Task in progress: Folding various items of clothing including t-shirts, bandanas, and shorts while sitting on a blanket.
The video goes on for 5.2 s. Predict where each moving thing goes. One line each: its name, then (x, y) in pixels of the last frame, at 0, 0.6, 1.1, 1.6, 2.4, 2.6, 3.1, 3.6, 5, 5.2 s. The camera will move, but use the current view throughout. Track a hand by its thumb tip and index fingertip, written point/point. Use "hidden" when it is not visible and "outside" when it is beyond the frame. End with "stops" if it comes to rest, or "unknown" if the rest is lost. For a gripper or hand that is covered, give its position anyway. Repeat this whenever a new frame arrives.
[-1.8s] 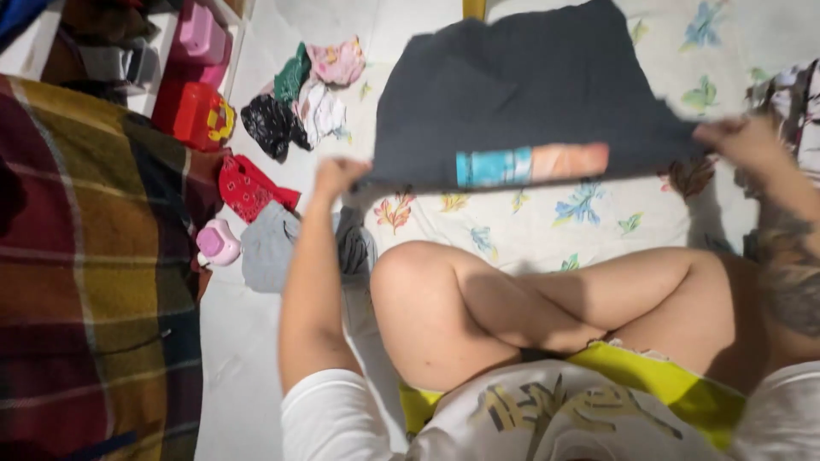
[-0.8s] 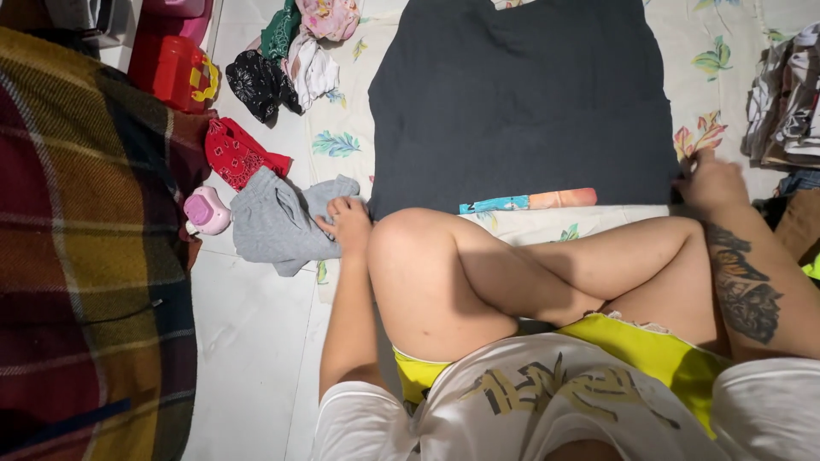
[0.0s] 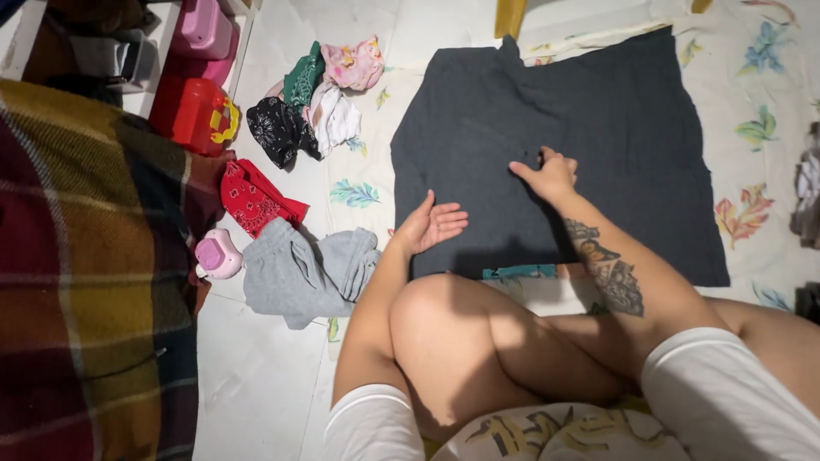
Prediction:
dark gray t-shirt: (551, 160) (539, 155) (545, 152) (531, 137) (543, 152) (537, 179) (536, 201) (533, 209) (541, 222) (544, 215)
left hand: (429, 189)/(459, 205) (438, 202)/(437, 210) (438, 201)/(425, 216) (401, 164)/(381, 152) (398, 95)/(391, 92) (393, 164)/(388, 150) (403, 214)/(396, 199) (409, 237)/(397, 226) (393, 161)/(384, 162) (414, 180)/(400, 161)
right hand: (517, 166)/(540, 150) (533, 232)/(522, 223) (527, 242)/(515, 229) (575, 135)/(579, 143) (696, 49)/(720, 35) (708, 118)/(725, 106) (695, 166)/(708, 159) (675, 214)/(686, 204) (702, 175)/(719, 180) (683, 192)/(707, 199)

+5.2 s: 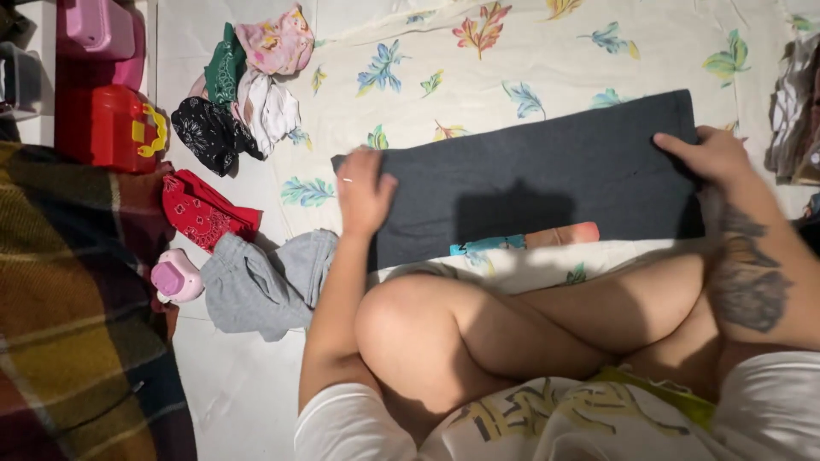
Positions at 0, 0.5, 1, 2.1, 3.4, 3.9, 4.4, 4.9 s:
dark gray t-shirt: (525, 183) (446, 170) (415, 175) (414, 179) (548, 167) (645, 239) (774, 332) (799, 329)
left hand: (382, 169)/(364, 151) (357, 175)/(369, 165) (389, 172)/(373, 170) (383, 178)/(349, 161) (523, 189)/(506, 180) (570, 195)/(590, 189) (615, 267)/(627, 263) (643, 262)/(645, 236)
right hand: (667, 136)/(692, 138) (492, 156)/(505, 107) (454, 176)/(451, 163) (472, 159)/(474, 143) (557, 205)/(573, 220) (689, 227)/(694, 193) outside outside

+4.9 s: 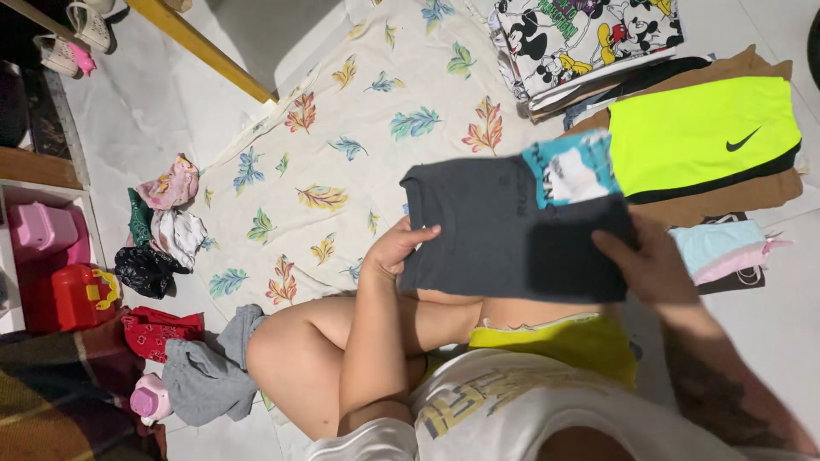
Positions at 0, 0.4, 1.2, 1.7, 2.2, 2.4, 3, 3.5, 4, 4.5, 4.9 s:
dark gray t-shirt: (515, 224) outside outside (566, 15) (542, 47) stops
pink printed shorts: (170, 184) (170, 184) (170, 184) (170, 184) (170, 184) (170, 184) (171, 185) (236, 187) (236, 187) (236, 187) (244, 194)
green bandana: (138, 216) (138, 216) (138, 216) (138, 216) (138, 216) (138, 216) (131, 229) (242, 233) stops
black bandana: (146, 270) (146, 270) (146, 270) (146, 270) (146, 270) (146, 270) (153, 284) (169, 310) (201, 311) stops
left hand: (442, 228)/(449, 209) (515, 26)/(511, 4) (565, 21)/outside (544, 55)/(518, 18) (325, 197)/(308, 176) (252, 241)/(238, 228) (166, 298)/(166, 305) (152, 345)/(163, 357) (231, 250)/(231, 247) (277, 241)/(278, 246) (302, 225)/(300, 216)
right hand: (601, 236)/(603, 217) outside outside outside (309, 184)/(293, 177) (254, 238)/(242, 227) (183, 271)/(155, 259) (218, 213)/(217, 207) (289, 233)/(288, 233) (376, 246)/(377, 241) (377, 242)/(376, 239)

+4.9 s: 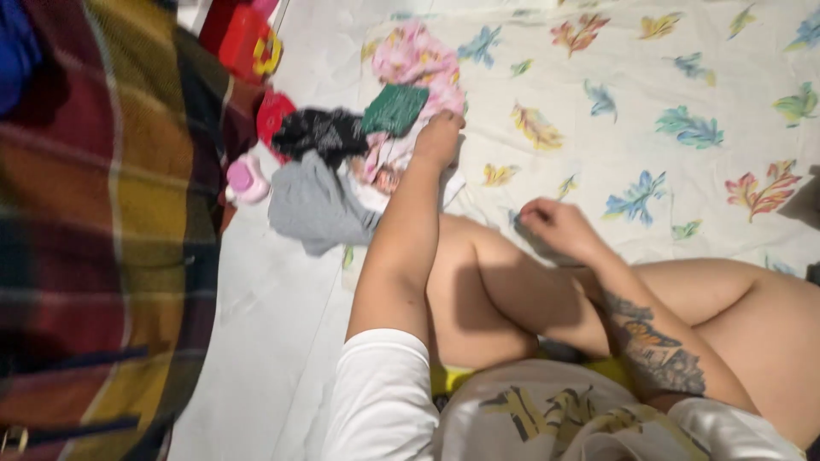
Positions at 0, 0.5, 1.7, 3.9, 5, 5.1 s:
pink printed shorts: (420, 67) (469, 72) (717, 135) (664, 153) (644, 170) (612, 176)
green bandana: (395, 109) (432, 118) hidden hidden hidden hidden
left hand: (454, 139)/(459, 129) (526, 103)/(534, 94) (569, 241)/(561, 232) (494, 13)/(514, 0) (525, 113)/(519, 110) (503, 98)/(503, 100)
right hand: (526, 216)/(524, 212) (557, 190)/(563, 175) outside unknown

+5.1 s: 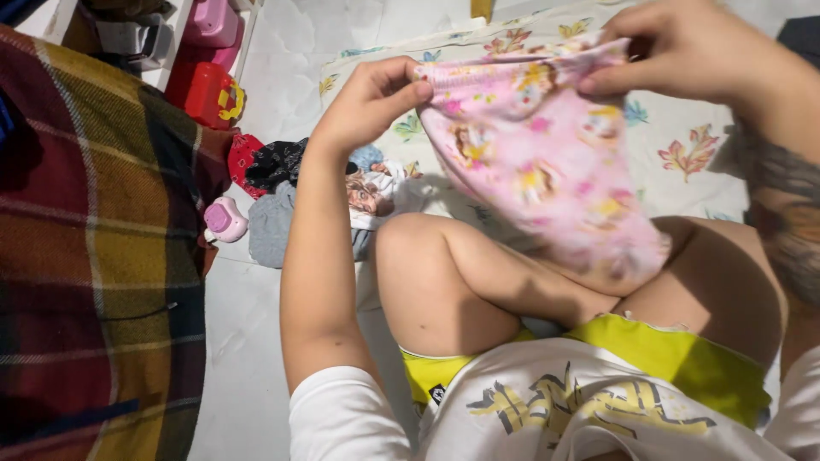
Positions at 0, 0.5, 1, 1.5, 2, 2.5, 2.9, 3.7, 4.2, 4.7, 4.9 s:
pink printed shorts: (545, 154) (437, 21) (461, 129) (457, 106) (460, 114) (458, 91) (708, 108) outside outside outside outside
left hand: (430, 91)/(433, 94) (369, 51)/(351, 17) (430, 195)/(431, 185) (419, 117)/(407, 93) (455, 175)/(451, 134) (409, 112)/(405, 98) (603, 80)/(587, 51) outside outside (756, 242)/(770, 227) (590, 199)/(594, 174)
right hand: (593, 93)/(594, 75) (525, 37)/(522, 16) (505, 187)/(495, 176) (495, 112)/(500, 110) (453, 160)/(461, 124) (513, 109)/(512, 99) (787, 116)/(787, 121) outside outside outside outside

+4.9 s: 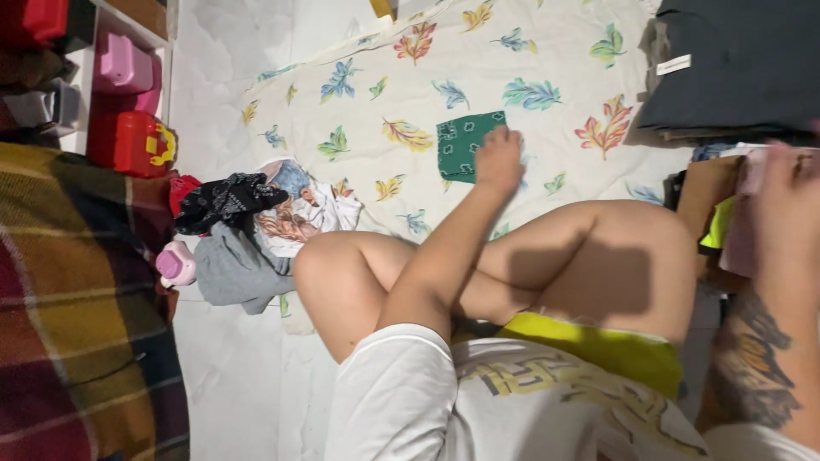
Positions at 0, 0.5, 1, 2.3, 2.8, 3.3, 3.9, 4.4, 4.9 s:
green bandana: (469, 145) (480, 150) (499, 143) (456, 165) (487, 19) (442, 146) (374, 157) (331, 148) (411, 122)
left hand: (522, 165)/(520, 140) (490, 112)/(489, 100) (420, 142)/(420, 128) (397, 113)/(389, 97) outside (377, 191)/(377, 178) (345, 95)/(352, 58) (123, 84)/(124, 80) (205, 117)/(208, 113)
right hand: (762, 152)/(782, 139) (505, 128)/(509, 95) (564, 80)/(551, 86) (594, 73)/(601, 69) outside (513, 172)/(512, 155) (479, 141)/(481, 129) (529, 107)/(534, 94) (656, 12)/(659, 7)

